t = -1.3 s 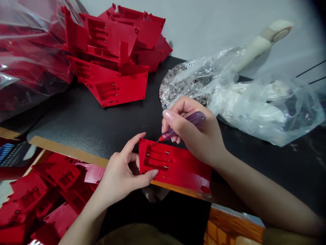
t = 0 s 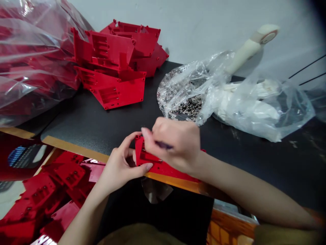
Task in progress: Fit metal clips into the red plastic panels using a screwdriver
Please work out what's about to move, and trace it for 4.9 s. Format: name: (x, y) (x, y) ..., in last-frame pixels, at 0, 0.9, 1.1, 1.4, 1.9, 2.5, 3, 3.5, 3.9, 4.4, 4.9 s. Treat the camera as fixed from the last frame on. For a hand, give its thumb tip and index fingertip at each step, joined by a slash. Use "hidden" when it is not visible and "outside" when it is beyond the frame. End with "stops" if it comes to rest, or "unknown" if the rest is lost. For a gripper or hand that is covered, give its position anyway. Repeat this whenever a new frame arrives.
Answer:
red plastic panel: (168, 165) (169, 163) (167, 167) (168, 161) (165, 162) (170, 161) (151, 124) (145, 144) (144, 141) stops
purple and red screwdriver: (160, 144) (159, 129) (158, 147) (160, 125) (159, 133) (189, 115) (276, 140) (201, 151) (169, 144) (167, 151) (169, 156)
left hand: (151, 165)/(141, 135) (151, 166)/(140, 134) (151, 166)/(141, 134) (152, 166)/(140, 133) (150, 166)/(142, 134) (148, 163)/(137, 131) (140, 145)/(141, 139) (140, 170)/(140, 162) (145, 164)/(139, 139) (147, 163)/(139, 138) (148, 166)/(142, 141)
right hand: (145, 132)/(154, 147) (147, 116)/(159, 126) (142, 137)/(156, 150) (150, 110)/(163, 120) (146, 123)/(161, 138) (187, 82)/(200, 100) (321, 92)/(282, 118) (205, 156)/(202, 146) (170, 151)/(168, 142) (168, 156)/(163, 155) (168, 159)/(164, 159)

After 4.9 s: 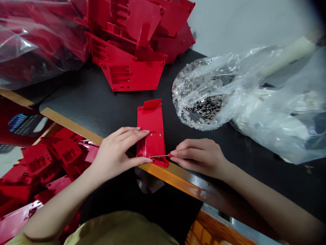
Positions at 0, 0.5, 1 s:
left hand: (151, 162)/(149, 133) (150, 158)/(151, 134) (150, 154)/(149, 137)
right hand: (174, 158)/(170, 158) (172, 160)/(172, 159) (168, 155)/(174, 158)

